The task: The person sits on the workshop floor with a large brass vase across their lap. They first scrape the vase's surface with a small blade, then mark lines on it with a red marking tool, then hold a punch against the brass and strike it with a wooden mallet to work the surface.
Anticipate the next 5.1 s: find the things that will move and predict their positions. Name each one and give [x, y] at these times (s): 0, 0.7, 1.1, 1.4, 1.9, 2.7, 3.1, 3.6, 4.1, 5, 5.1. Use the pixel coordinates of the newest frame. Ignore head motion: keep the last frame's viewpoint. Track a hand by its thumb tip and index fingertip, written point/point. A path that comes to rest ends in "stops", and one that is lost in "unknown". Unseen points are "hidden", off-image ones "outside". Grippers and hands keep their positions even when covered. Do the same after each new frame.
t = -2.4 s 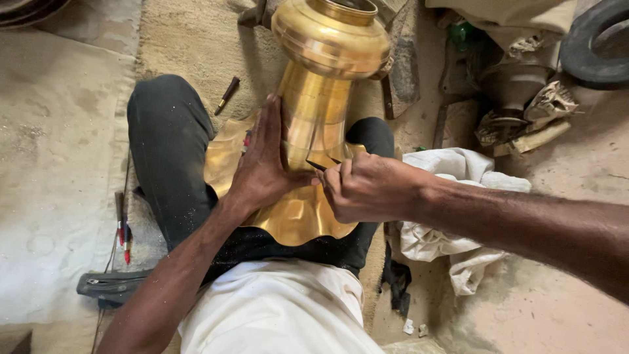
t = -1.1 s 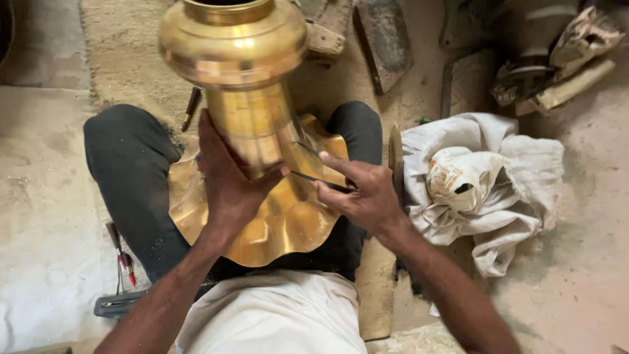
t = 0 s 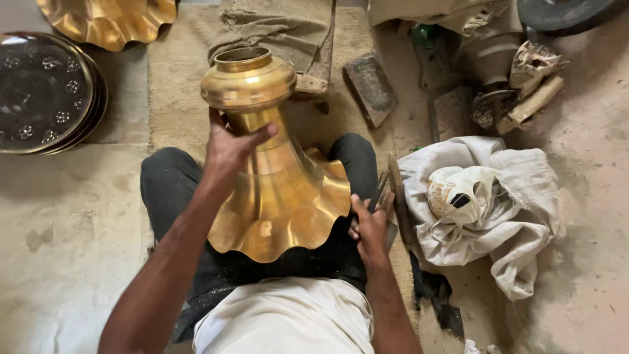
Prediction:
large fluted brass vase: [269, 162] [269, 162] [272, 168] [275, 166] [272, 166] [281, 169] [281, 165] [276, 172] [267, 176] [270, 171] [270, 168]
dark metal two-pronged divider: [378, 197] [311, 259] [350, 219] [337, 203] [328, 194] [300, 193] [300, 192] [322, 181] [328, 192] [366, 201] [361, 194]
left hand: [277, 132]/[226, 101] [235, 110]/[240, 102] [269, 163]/[210, 126] [307, 196]/[250, 142] [305, 192]/[248, 144] [308, 202]/[246, 148] [314, 203]/[252, 148] [313, 204]/[245, 154] [300, 201]/[228, 159] [280, 136]/[213, 112] [278, 123]/[221, 101]
right hand: [356, 199]/[364, 210] [285, 280]/[293, 263] [335, 237]/[345, 220] [328, 212]/[340, 184] [325, 206]/[330, 175] [325, 190]/[323, 180] [325, 192]/[327, 181] [344, 178]/[317, 174] [324, 201]/[323, 177] [352, 198]/[363, 202] [343, 195]/[358, 194]

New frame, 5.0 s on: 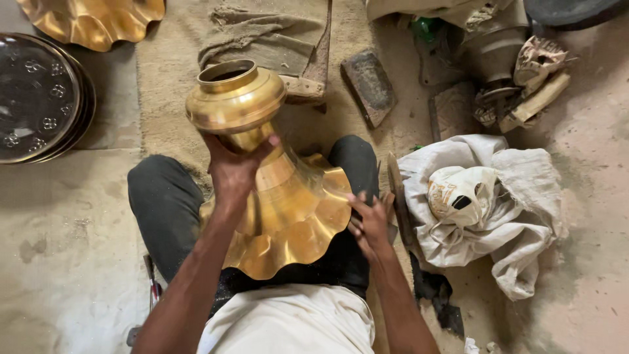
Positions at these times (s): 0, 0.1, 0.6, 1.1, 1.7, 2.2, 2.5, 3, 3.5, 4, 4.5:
large fluted brass vase: [267, 175] [267, 172] [261, 172] [260, 180] [254, 184] [254, 185] [255, 184] [267, 190] [268, 194] [261, 198] [252, 199]
dark metal two-pronged divider: [366, 202] [360, 196] [278, 279] [354, 213] [328, 195] [328, 194] [321, 189] [306, 198] [310, 195] [323, 183] [326, 187]
left hand: [276, 141]/[206, 116] [275, 127]/[215, 104] [228, 120]/[232, 115] [289, 199]/[216, 150] [295, 199]/[259, 151] [298, 196]/[260, 152] [296, 209]/[245, 157] [304, 218]/[247, 166] [303, 226]/[242, 169] [295, 232]/[233, 172] [286, 237]/[221, 177]
right hand: [352, 199]/[362, 203] [342, 196]/[358, 195] [258, 311]/[279, 304] [341, 221]/[355, 194] [324, 208]/[325, 179] [326, 209]/[324, 179] [326, 198]/[305, 185] [330, 206]/[301, 196] [327, 192]/[308, 192] [334, 194]/[311, 179] [325, 198]/[318, 182]

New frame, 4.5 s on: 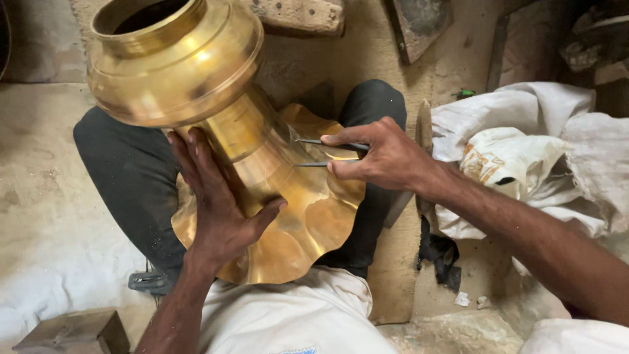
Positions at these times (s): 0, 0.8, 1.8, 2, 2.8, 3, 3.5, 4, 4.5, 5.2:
large fluted brass vase: [246, 152] [277, 125] [297, 119] [296, 124] [257, 141] [251, 147] [252, 156] [245, 169] stops
dark metal two-pronged divider: [336, 151] [421, 140] hidden hidden hidden hidden hidden hidden hidden hidden
red-tipped marking pen with metallic barrel: hidden [141, 240] [141, 240] [141, 240] [141, 240] [141, 240] [141, 240] [141, 240] [146, 229] [153, 216]
left hand: [284, 206]/[196, 141] outside [255, 193]/[268, 183] [275, 211]/[287, 205] [243, 193]/[248, 184] [227, 195]/[235, 177] [215, 187]/[227, 175] [158, 101]/[151, 89] [232, 75]/[206, 64] [176, 205]/[164, 202]
right hand: [333, 167]/[326, 141] [391, 142]/[401, 110] [406, 194]/[395, 179] [427, 193]/[413, 174] [367, 211]/[357, 190] [354, 208]/[346, 192] [333, 209]/[326, 201] [423, 190]/[418, 186] [402, 190]/[411, 177] [468, 176]/[478, 168]

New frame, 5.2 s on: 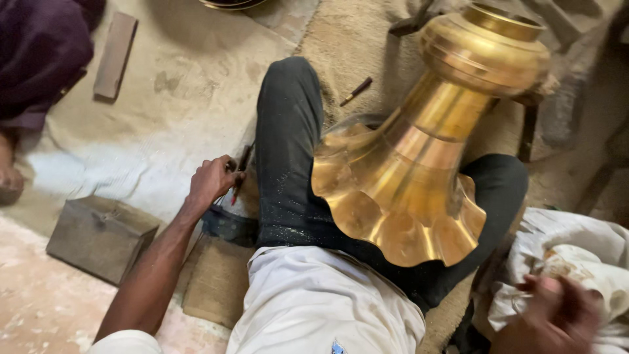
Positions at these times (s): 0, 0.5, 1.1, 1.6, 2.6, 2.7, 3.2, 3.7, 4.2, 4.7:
large fluted brass vase: [425, 146] [425, 146] [425, 146] [425, 146] [397, 142] [401, 148] [414, 169] [395, 141] [390, 163] [392, 153]
red-tipped marking pen with metallic barrel: [241, 165] [243, 160] [231, 167] [330, 252] [486, 290] [492, 294] [609, 143] [483, 101] [471, 139] [444, 237]
left hand: [245, 173]/[235, 166] [244, 170]/[234, 163] [231, 168]/[228, 159] [294, 257]/[314, 242] outside/[416, 19] outside/[421, 6] [260, 144]/[293, 160] [336, 179]/[352, 184] [355, 173]/[353, 153] [378, 173]/[373, 151]
right hand: [546, 283]/[559, 280] outside outside [334, 300]/[327, 272] [461, 254]/[457, 267] [469, 251]/[466, 261] [595, 101]/outside [468, 53]/[484, 56] [451, 94]/[462, 111] [431, 230]/[449, 226]

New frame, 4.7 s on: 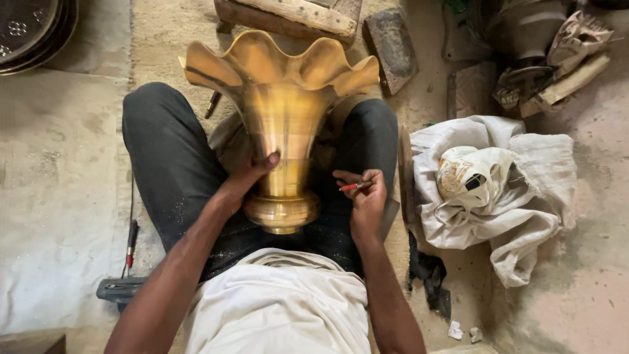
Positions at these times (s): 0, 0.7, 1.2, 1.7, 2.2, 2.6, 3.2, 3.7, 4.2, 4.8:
large fluted brass vase: [282, 136] [287, 141] [288, 161] [296, 154] [296, 163] [300, 159] [297, 164] stops
red-tipped marking pen with metallic barrel: [356, 186] [327, 185] [344, 207] [356, 215] [366, 210] [363, 191] [349, 171] [350, 166] [348, 167] [343, 172]
left hand: [279, 160]/[271, 142] [303, 204]/[258, 172] [286, 212]/[268, 174] [300, 207]/[273, 161] [210, 154]/[192, 137] [258, 95]/[242, 90] [255, 99]/[223, 104] [253, 101]/[225, 105] [250, 103]/[223, 107] [251, 105]/[219, 108]
right hand: [350, 185]/[360, 174] [327, 200]/[335, 188] [346, 214]/[357, 203] [359, 216]/[362, 210] [353, 213]/[356, 207] [341, 192]/[345, 187] [323, 167]/[329, 158] [324, 166]/[333, 160] [323, 164]/[329, 160] [317, 168]/[323, 165]

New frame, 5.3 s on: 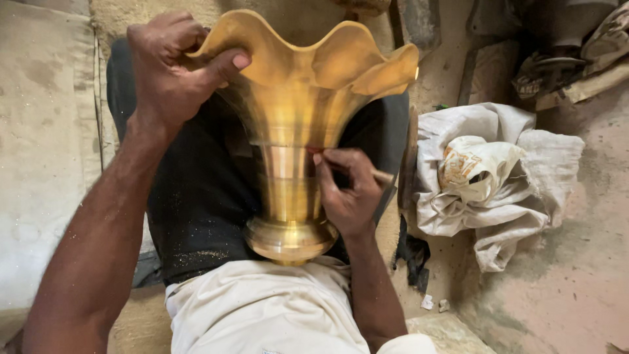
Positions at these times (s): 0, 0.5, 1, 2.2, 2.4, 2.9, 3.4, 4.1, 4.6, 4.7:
large fluted brass vase: [293, 143] [293, 140] [292, 140] [292, 138] [292, 138] [291, 131] [293, 136] [291, 126] stops
red-tipped marking pen with metallic barrel: [349, 164] [343, 170] [340, 189] [334, 217] [334, 215] [343, 211] [349, 188] [345, 147] [344, 139] [345, 138]
left hand: [242, 65]/[216, 61] [237, 61]/[202, 65] [236, 58]/[202, 63] [233, 55]/[201, 57] [228, 55]/[201, 61] [194, 47]/[180, 55] [368, 44]/[351, 44] [301, 35]/[267, 35] [322, 31]/[296, 23] [321, 31]/[296, 24]
right hand: [320, 161]/[327, 159] [315, 170]/[323, 168] [311, 182]/[316, 179] [306, 209]/[312, 207] [306, 210]/[311, 208] [316, 210]/[323, 205] [346, 186]/[352, 185] [317, 140]/[325, 135] [318, 132]/[326, 128] [318, 132]/[327, 129]

